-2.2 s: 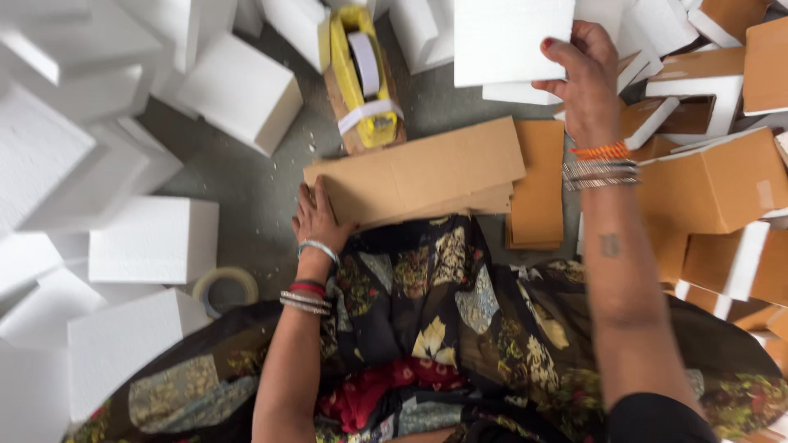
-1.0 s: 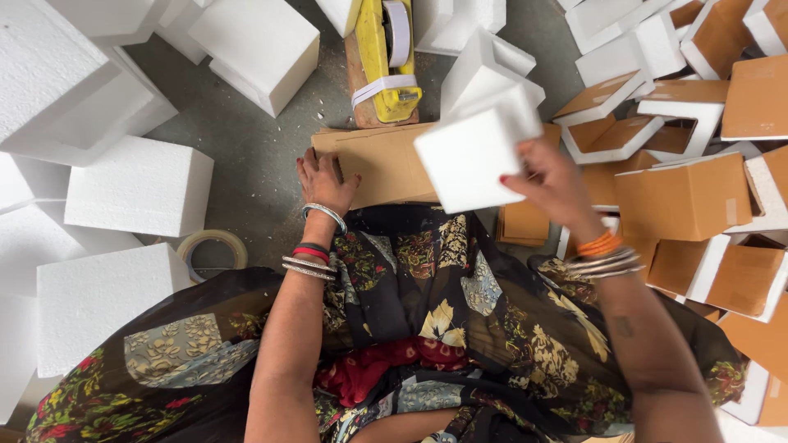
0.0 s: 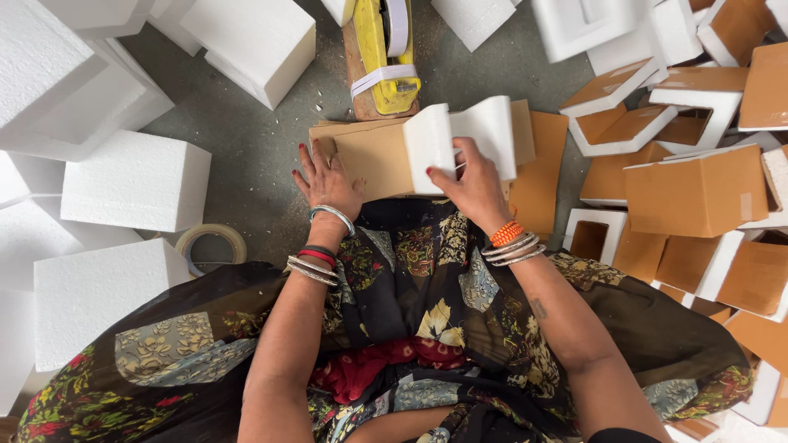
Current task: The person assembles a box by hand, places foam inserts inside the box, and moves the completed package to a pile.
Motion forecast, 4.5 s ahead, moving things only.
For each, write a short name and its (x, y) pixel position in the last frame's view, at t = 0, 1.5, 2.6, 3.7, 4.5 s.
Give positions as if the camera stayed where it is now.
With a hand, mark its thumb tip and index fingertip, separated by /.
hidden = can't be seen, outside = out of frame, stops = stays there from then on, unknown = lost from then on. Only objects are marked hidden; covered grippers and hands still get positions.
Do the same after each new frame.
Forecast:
white U-shaped foam insert: (461, 145) (416, 163) (392, 172) (386, 171) (390, 159)
tan cardboard strip: (396, 155) (417, 153) (389, 191) (378, 188) hidden
left hand: (360, 184)/(332, 156) (396, 173)/(365, 144) (367, 153)/(362, 110) (378, 153)/(373, 118) (409, 221)/(395, 111)
right hand: (431, 171)/(451, 145) (491, 176)/(496, 169) (417, 208)/(429, 147) (397, 217)/(414, 188) (398, 209)/(409, 185)

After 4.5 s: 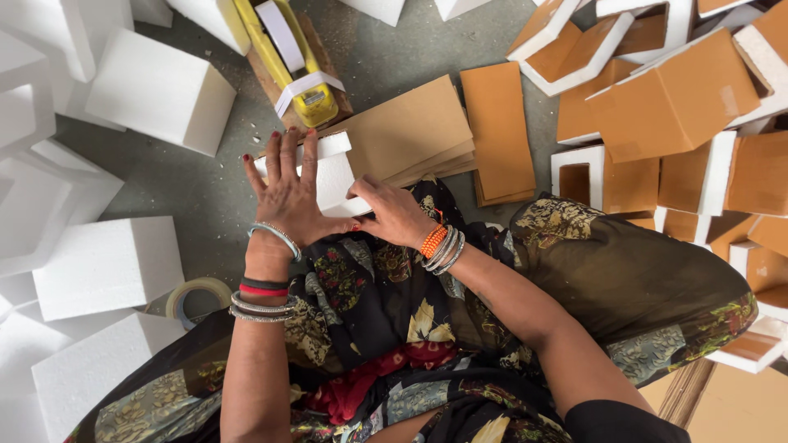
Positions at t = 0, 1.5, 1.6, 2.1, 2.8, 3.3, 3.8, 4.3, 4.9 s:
white U-shaped foam insert: (323, 178) (322, 174) (322, 180) (312, 190) (298, 211) (306, 200) (327, 206) (328, 198) (327, 195)
tan cardboard strip: hidden hidden hidden hidden hidden hidden (332, 209) (349, 243) (348, 239)
orange cardboard strip: (497, 130) (577, 30) (569, 42) (294, 284) (320, 252) (296, 245) (301, 229) (300, 221) (305, 212)
left hand: (360, 234)/(308, 132) (363, 221)/(306, 129) (363, 222)/(305, 132) (299, 176)/(305, 148) (293, 174)/(304, 150) (311, 187)/(296, 155) (311, 196)/(299, 160) (312, 178)/(296, 154) (327, 193)/(258, 148)
right hand: (350, 222)/(355, 195) outside outside (321, 225)/(313, 201) (309, 197)/(310, 183) (351, 300)/(327, 252) (324, 235)/(335, 225) (342, 180)/(357, 165) (330, 174)/(323, 140)

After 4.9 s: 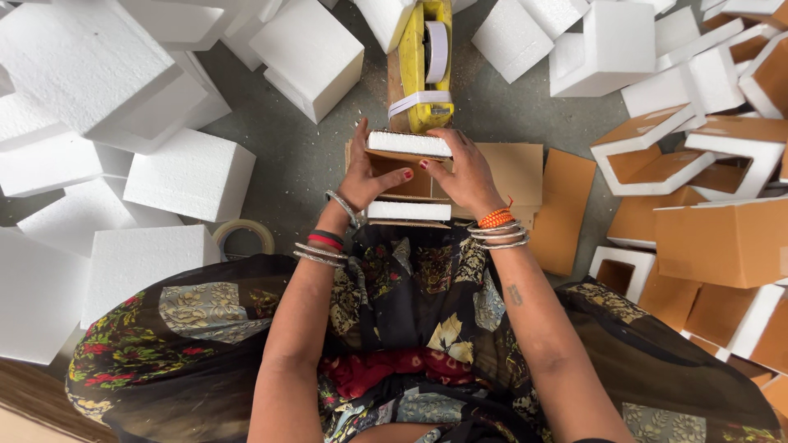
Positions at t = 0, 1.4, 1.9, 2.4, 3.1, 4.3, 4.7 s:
tan cardboard strip: (409, 223) (399, 226) (402, 228) (404, 227) (401, 229) (400, 236) (400, 238)
left hand: (409, 176)/(364, 118) (359, 174)/(359, 161) (373, 174)/(362, 157) (385, 159)/(378, 133) (416, 163)/(408, 130) (415, 157)/(406, 131) (405, 162)/(407, 135)
right hand: (424, 161)/(432, 130) (431, 146)/(419, 132) (424, 158)/(417, 135) (425, 162)/(426, 132) (433, 162)/(428, 135) (426, 179)/(422, 177) (418, 168)/(436, 163)

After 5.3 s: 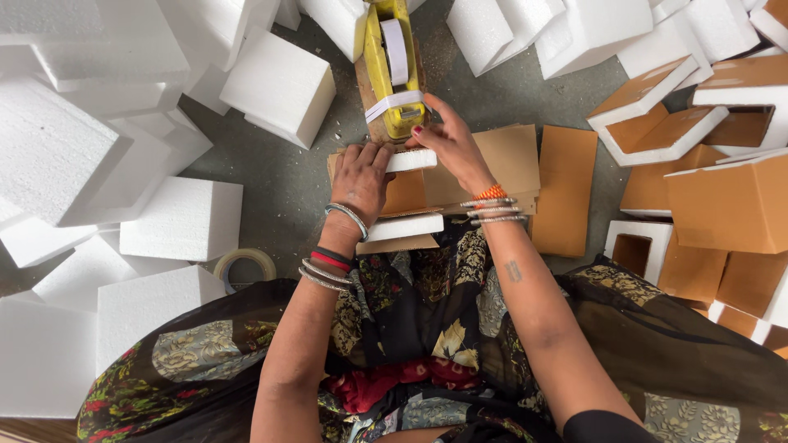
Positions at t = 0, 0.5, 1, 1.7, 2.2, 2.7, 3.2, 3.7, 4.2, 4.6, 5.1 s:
white U-shaped foam insert: (400, 194) (400, 193) (406, 213) (423, 188) (431, 191) (433, 170) (434, 179) (436, 182) (439, 188) (442, 185) (441, 197)
tan cardboard strip: (398, 244) (397, 246) (402, 259) (412, 256) (422, 258) (430, 252) (430, 253) (430, 258) stops
orange cardboard strip: (404, 193) (403, 193) (412, 211) (424, 190) (426, 189) (429, 168) (434, 177) (433, 183) (435, 188) (437, 186) (434, 197)
left hand: (389, 176)/(391, 146) (388, 175)/(389, 145) (397, 187)/(410, 165) (411, 168)/(412, 137) (406, 96)/(390, 107) (408, 138)/(408, 140) (402, 164)/(403, 169) (369, 144)/(366, 151) (406, 121)/(400, 133) (402, 127)/(400, 134) (403, 143)/(402, 140)
right hand: (417, 131)/(427, 96) (408, 130)/(417, 90) (425, 153)/(441, 119) (428, 169)/(428, 141) (447, 168)/(436, 142) (442, 152)/(438, 122) (442, 157)/(438, 130) (445, 160)/(439, 132) (453, 167)/(442, 143) (450, 165)/(442, 142) (448, 178)/(443, 151)

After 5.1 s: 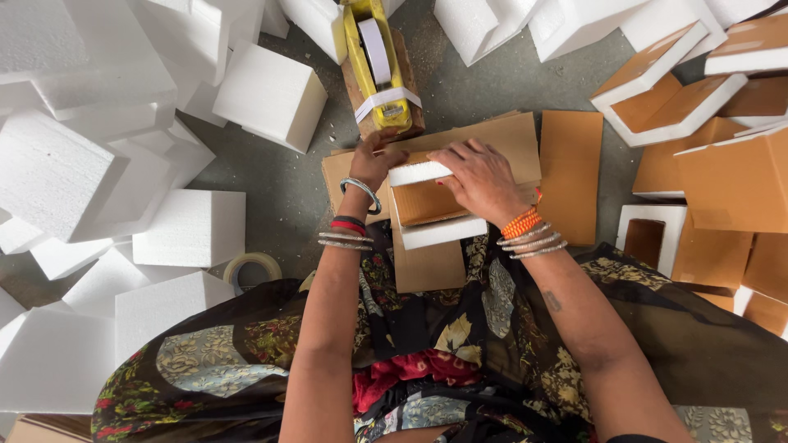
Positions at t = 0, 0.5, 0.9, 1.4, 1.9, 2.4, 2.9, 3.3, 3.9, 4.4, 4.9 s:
white U-shaped foam insert: (436, 202) (450, 178) (456, 163) (422, 197) (407, 199) (406, 197) (389, 190) (388, 188) (392, 188) (394, 191) (394, 198)
tan cardboard strip: (430, 266) (415, 248) (463, 109) (403, 211) (405, 203) (407, 151) (389, 194) (388, 192) (395, 232) (399, 233) (392, 152)
orange cardboard strip: (428, 202) (441, 176) (451, 163) (420, 196) (407, 204) (410, 199) (394, 191) (395, 188) (392, 190) (399, 192) (400, 196)
left hand: (402, 149)/(402, 147) (386, 162)/(392, 177) (419, 185)/(430, 180) (391, 191)/(371, 151) (390, 182)/(396, 146) (399, 182)/(378, 121) (387, 171)/(376, 144) (388, 171)/(378, 145) (388, 168)/(380, 144) (382, 173)/(382, 146) (386, 179)/(384, 154)
right hand: (441, 182)/(435, 156) (470, 163)/(476, 137) (483, 152)/(489, 126) (445, 225)/(458, 174) (419, 183)/(420, 131) (420, 178)/(429, 122) (404, 163)/(403, 135) (385, 98)/(391, 107) (410, 181)/(408, 180) (416, 167)/(424, 137) (397, 130)/(402, 98)

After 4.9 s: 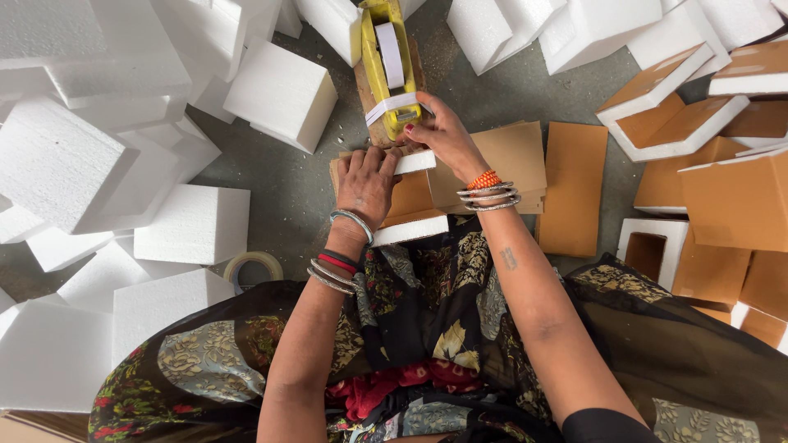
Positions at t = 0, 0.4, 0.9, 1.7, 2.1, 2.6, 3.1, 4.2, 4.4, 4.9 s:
white U-shaped foam insert: (404, 197) (404, 196) (409, 221) (457, 187) (451, 180) (449, 185) (441, 186) stops
tan cardboard strip: (404, 150) (404, 152) (408, 173) (438, 145) (456, 223) (449, 190) (441, 191) (425, 145) stops
orange cardboard strip: (410, 196) (410, 196) (419, 224) (448, 189) (444, 178) (449, 186) (443, 189) (438, 194) stops
left hand: (396, 177)/(395, 152) (397, 178)/(397, 150) (403, 200)/(414, 177) (401, 92)/(387, 104) (415, 128)/(416, 132) (414, 186)/(411, 182) (421, 187)/(416, 174) (379, 156)/(379, 148) (404, 118)/(405, 139) (407, 139)/(403, 143)
right hand: (409, 128)/(415, 95) (411, 134)/(418, 97) (425, 151)/(444, 121) (461, 161)/(454, 136) (461, 157)/(452, 131) (457, 161)/(452, 136) (452, 165)/(445, 140) (453, 169)/(449, 146) stops

